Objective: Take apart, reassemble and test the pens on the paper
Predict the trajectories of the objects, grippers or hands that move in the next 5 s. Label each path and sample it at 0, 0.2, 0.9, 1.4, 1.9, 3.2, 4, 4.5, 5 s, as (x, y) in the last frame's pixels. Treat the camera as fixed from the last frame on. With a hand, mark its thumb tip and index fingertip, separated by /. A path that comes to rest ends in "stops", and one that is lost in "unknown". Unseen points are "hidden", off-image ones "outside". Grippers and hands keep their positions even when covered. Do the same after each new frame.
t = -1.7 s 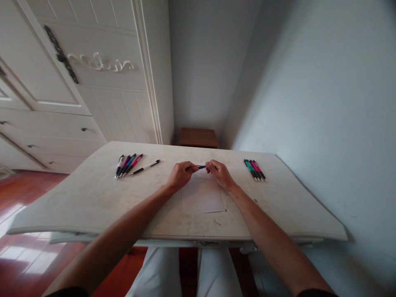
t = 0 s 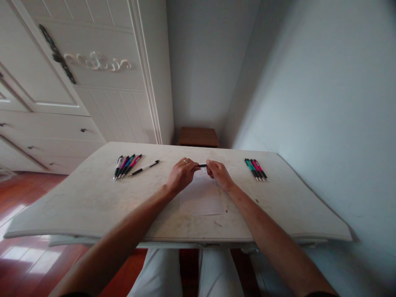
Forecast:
black pen grip section: (203, 166) (202, 166) (201, 168) (201, 165) (201, 166) (200, 165) (197, 172) stops
left hand: (200, 167)/(200, 167) (198, 167)/(199, 170) (198, 163)/(196, 177) (197, 165)/(196, 167) (196, 166)/(196, 168) (196, 166)/(195, 167) (193, 170)/(194, 169) (192, 171)/(192, 171) (186, 162)/(187, 160)
right hand: (206, 160)/(210, 172) (206, 161)/(210, 173) (206, 163)/(209, 174) (207, 162)/(208, 171) (208, 159)/(207, 172) (205, 163)/(207, 168) (215, 166)/(212, 166) (214, 166)/(212, 167) (205, 170)/(203, 170)

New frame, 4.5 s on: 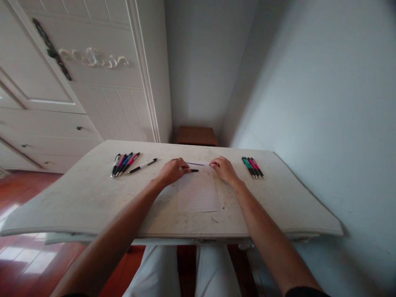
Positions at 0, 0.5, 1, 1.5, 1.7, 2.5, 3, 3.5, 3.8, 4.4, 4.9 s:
white pen barrel with black clicker: (185, 170) (177, 164) (182, 167) hidden hidden hidden (181, 165) stops
left hand: (189, 169)/(190, 169) (184, 160)/(185, 158) (181, 166)/(182, 165) (189, 167)/(190, 163) (190, 168)/(190, 164) (188, 165)/(187, 164) (181, 156)/(182, 157) (175, 157)/(178, 159) (185, 163)/(186, 160) (191, 168)/(193, 165) (190, 163)/(190, 159)
right hand: (212, 164)/(210, 166) (203, 168)/(201, 168) (204, 168)/(201, 168) (203, 166)/(201, 163) (202, 168)/(200, 165) (207, 166)/(207, 167) (220, 153)/(218, 162) (221, 158)/(221, 165) (210, 162)/(208, 163) (201, 165)/(199, 164) (196, 163)/(196, 165)

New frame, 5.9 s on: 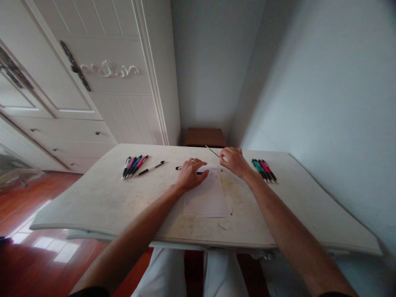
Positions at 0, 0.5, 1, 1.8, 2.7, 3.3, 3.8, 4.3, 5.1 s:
thin ink refill: (214, 153) (223, 158) (223, 163) (216, 163) (215, 162) (213, 163) (207, 159) (208, 161) (210, 161)
left hand: (207, 171)/(207, 165) (211, 172)/(212, 171) (206, 163)/(203, 164) (204, 160)/(203, 161) (204, 164)/(204, 164) (203, 164)/(204, 162) (195, 159)/(197, 157) stops
right hand: (222, 157)/(221, 159) (228, 162)/(228, 164) (229, 165)/(224, 165) (224, 164)/(221, 166) (223, 162)/(220, 156) (218, 164)/(217, 156) (221, 168)/(219, 165) (216, 167)/(215, 168) (223, 159)/(221, 161)

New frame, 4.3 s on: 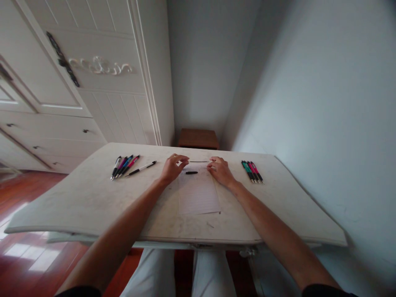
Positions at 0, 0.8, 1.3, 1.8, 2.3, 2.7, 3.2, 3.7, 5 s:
white pen barrel with black clicker: hidden hidden hidden hidden hidden hidden (176, 170) (179, 165) (185, 168)
thin ink refill: (199, 162) (201, 162) (201, 163) (201, 164) (201, 163) (203, 163) (208, 161) (204, 163) (200, 167)
left hand: (188, 162)/(189, 159) (188, 161)/(189, 159) (190, 162)/(190, 160) (192, 163)/(192, 161) (193, 163)/(192, 161) (192, 167)/(192, 156) (178, 168)/(178, 168) (183, 165)/(183, 166) (190, 169)/(190, 168)
right hand: (208, 168)/(206, 169) (214, 161)/(212, 162) (212, 162)/(210, 163) (210, 163)/(208, 164) (209, 164)/(207, 164) (209, 163)/(208, 164) (214, 161)/(213, 162) (211, 163)/(210, 164) (206, 166)/(205, 167)

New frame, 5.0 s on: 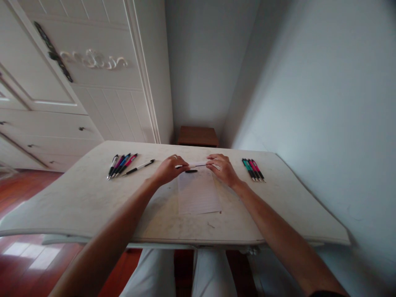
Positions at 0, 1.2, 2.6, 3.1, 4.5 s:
white pen barrel with black clicker: (184, 167) (185, 167) (176, 160) (174, 160) (179, 163)
black pen grip section: (191, 172) (191, 172) (191, 171) (201, 166) (207, 161)
thin ink refill: (200, 166) (199, 165) (191, 157) (190, 156) (194, 162)
left hand: (190, 168)/(190, 167) (190, 167)/(191, 166) (181, 158)/(183, 159) (180, 158)/(181, 159) (184, 162)/(185, 164)
right hand: (206, 165)/(205, 166) (205, 165)/(204, 167) (196, 172)/(194, 170) (205, 166)/(204, 167) (212, 161)/(209, 161)

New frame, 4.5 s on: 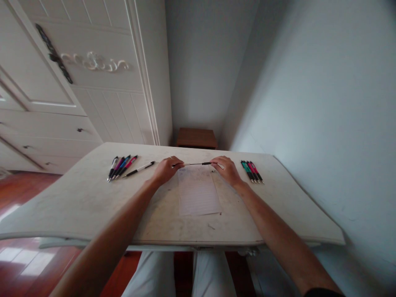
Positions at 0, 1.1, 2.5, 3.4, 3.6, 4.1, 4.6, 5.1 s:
white pen barrel with black clicker: (179, 165) (187, 168) (191, 165) stops
left hand: (184, 164)/(185, 166) (190, 168)/(192, 168) (192, 165)/(192, 159) (190, 163)/(188, 166) (192, 166)/(189, 157) (191, 164)/(190, 160) (189, 163)/(189, 164) (187, 159)/(183, 170)

